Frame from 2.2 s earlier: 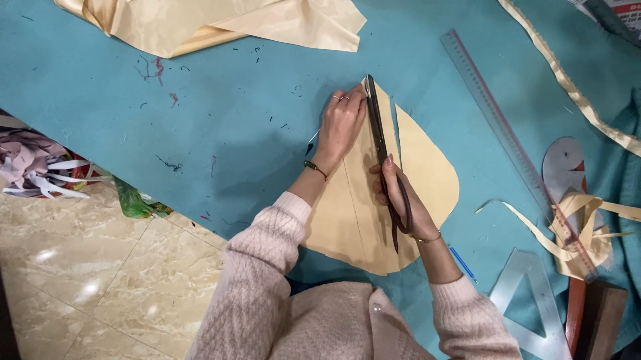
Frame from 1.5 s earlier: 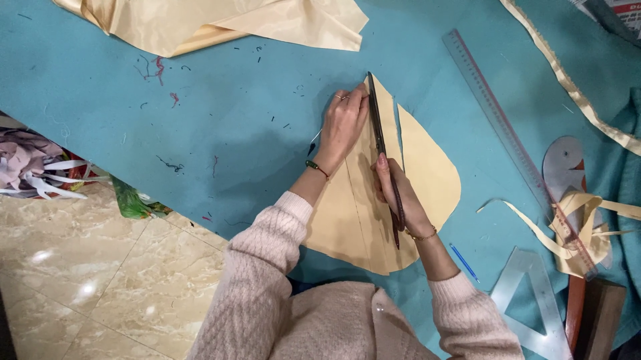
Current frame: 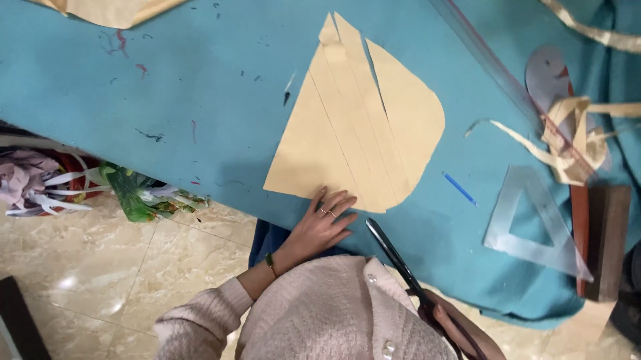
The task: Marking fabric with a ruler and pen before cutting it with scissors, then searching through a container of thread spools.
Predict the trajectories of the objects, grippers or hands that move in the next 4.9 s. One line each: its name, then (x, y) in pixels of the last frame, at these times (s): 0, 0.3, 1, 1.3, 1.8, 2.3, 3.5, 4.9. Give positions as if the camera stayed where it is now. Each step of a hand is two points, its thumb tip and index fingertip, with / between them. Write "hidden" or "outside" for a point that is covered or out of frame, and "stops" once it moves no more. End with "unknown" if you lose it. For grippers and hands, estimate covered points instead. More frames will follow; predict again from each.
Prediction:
large black scissors: (411, 280) (397, 275) (389, 259) (389, 259) (379, 236) (369, 215) (354, 179) (336, 142)
right hand: (433, 305)/(412, 290) (407, 294)/(383, 278) (389, 276)/(375, 263) (388, 273)/(376, 265) (380, 246)/(365, 245) (368, 221)/(363, 237) (349, 178)/(354, 200) (329, 138)/(336, 161)

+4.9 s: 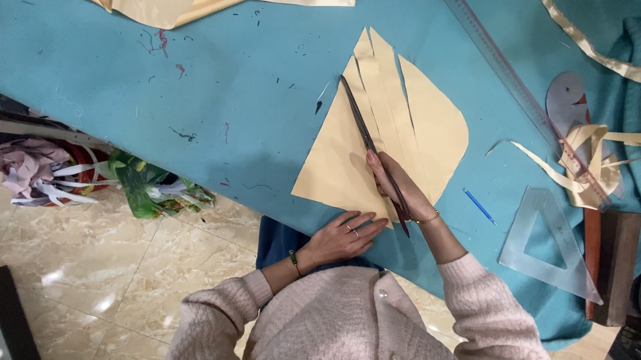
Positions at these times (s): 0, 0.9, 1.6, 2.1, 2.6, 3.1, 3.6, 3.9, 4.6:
large black scissors: (372, 152) (374, 149) (489, 200) (510, 162) (501, 145) stops
curved cream fabric piece: (439, 126) (439, 126) (439, 126) (439, 126) (439, 126) (439, 126) (439, 126) (439, 126) (466, 197)
triangular cream fabric piece: (333, 168) (333, 168) (333, 168) (333, 168) (333, 168) (333, 168) (333, 168) (317, 77) (382, 176)
cream fabric strips: (391, 126) (391, 126) (391, 126) (386, 136) (387, 141) outside (64, 17) (64, 17) hidden
left hand: (375, 239)/(386, 225) (376, 236)/(384, 223) (368, 151)/(407, 120) (366, 144)/(387, 125) (368, 131)/(372, 126) outside (220, 78)/(213, 39) (353, 118)/(352, 91) (466, 226)/(459, 224)
right hand: (367, 148)/(370, 171) (369, 150)/(374, 171) (485, 206)/(480, 210) (503, 165)/(505, 170) (490, 167)/(514, 147) (489, 177)/(526, 161) (446, 226)/(473, 218) (451, 229)/(468, 225) outside/(467, 357)

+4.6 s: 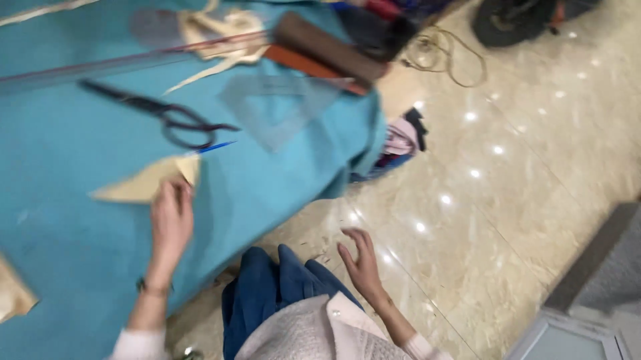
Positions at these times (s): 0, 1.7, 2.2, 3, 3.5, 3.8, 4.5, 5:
curved cream fabric piece: (155, 180) hidden (586, 146) outside (460, 45) (429, 38) (401, 56) (407, 56)
right hand: (337, 245)/(341, 229) (535, 233)/(529, 238) (591, 137)/(584, 142) outside (439, 18)/(432, 23) (409, 13)/(404, 20) (406, 11)/(401, 18) (417, 20)/(412, 24)

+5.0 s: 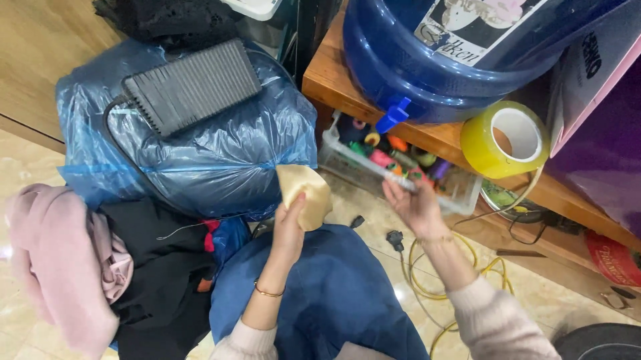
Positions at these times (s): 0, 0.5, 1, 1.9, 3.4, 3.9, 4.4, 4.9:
curved cream fabric piece: (304, 194) (302, 194) (301, 193) (301, 197) (379, 221) (386, 228) (386, 228) (354, 243)
gray plastic basket of thread spools: (396, 162) (396, 208) stops
golden yellow thread spool: hidden (350, 209) (353, 214) (357, 221) (396, 194) (388, 197) (386, 198) (409, 199)
left hand: (305, 190)/(305, 190) (304, 199)/(309, 186) (285, 186)/(301, 179) (289, 192)/(296, 183) (399, 222)/(395, 217) (406, 238)/(400, 230) (402, 242)/(399, 232) (349, 238)/(360, 234)
right hand: (413, 180)/(406, 180) (396, 273)/(386, 268) (346, 218)/(349, 201) (364, 230)/(359, 213) (400, 197)/(409, 179) (394, 199)/(400, 180) (394, 200)/(398, 181) (422, 184)/(412, 178)

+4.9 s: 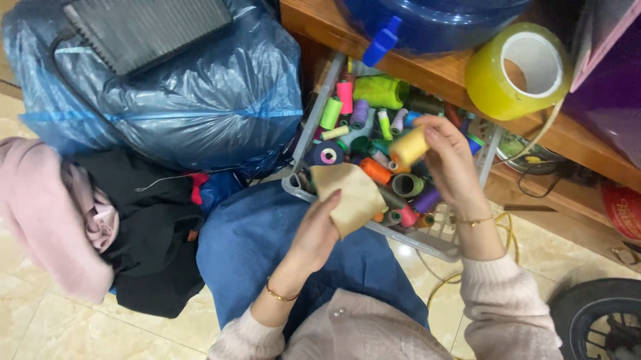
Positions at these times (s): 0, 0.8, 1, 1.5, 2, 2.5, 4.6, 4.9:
curved cream fabric piece: (348, 196) (307, 176) (321, 169) (328, 169) (330, 156) (333, 153) hidden (103, 302)
golden yellow thread spool: (409, 147) (332, 158) stops
thin pale yellow thread spool: (335, 132) (345, 128) (351, 152) (344, 172) (310, 136) (310, 131) hidden (68, 286)
left hand: (341, 190)/(355, 187) (288, 176)/(303, 165) (311, 167)/(325, 156) (338, 164)/(347, 157) (289, 132)/(318, 120) (292, 129)/(322, 117) unknown
right hand: (424, 130)/(413, 123) (344, 145)/(346, 133) (353, 168)/(359, 145) (349, 183)/(354, 159) (357, 185)/(357, 182) (360, 177)/(358, 173) (387, 153)/(376, 138) (398, 135)/(396, 122)

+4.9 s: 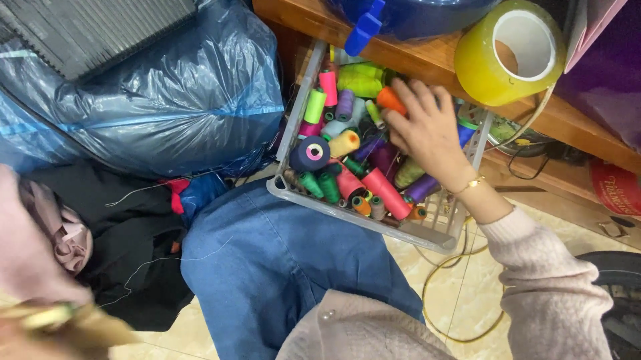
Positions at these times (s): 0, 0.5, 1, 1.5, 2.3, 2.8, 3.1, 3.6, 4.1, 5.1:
curved cream fabric piece: (85, 330) (276, 169) (277, 179) (281, 188) (260, 198) (249, 207) (247, 209) (297, 200) (326, 160) (320, 164)
gray plastic basket of thread spools: (379, 152) (383, 155) (376, 158) (380, 159) (367, 169) (361, 177) (358, 172) (357, 181) stops
thin pale yellow thread spool: (45, 318) (268, 189) (272, 201) (277, 211) (255, 222) (244, 231) (240, 233) (310, 219) (342, 171) hidden
cream thread spool with green core: hidden hidden hidden hidden hidden hidden hidden (377, 87) (362, 160) (335, 177)
left hand: outside (302, 178)/(273, 169) (284, 204)/(277, 193) (291, 214)/(280, 203) (270, 224)/(261, 204) (260, 230)/(251, 212) (256, 224)/(246, 213) (316, 190)/(313, 179) (328, 157)/(334, 155) (332, 173)/(330, 162)
right hand: (386, 134)/(383, 120) (353, 209)/(333, 195) (389, 139)/(393, 113) (365, 85)/(387, 52) (421, 112)/(430, 96) (385, 122)/(402, 93) (388, 118)/(399, 97) (368, 86)/(377, 82) (353, 174)/(351, 149) (339, 202)/(354, 146)

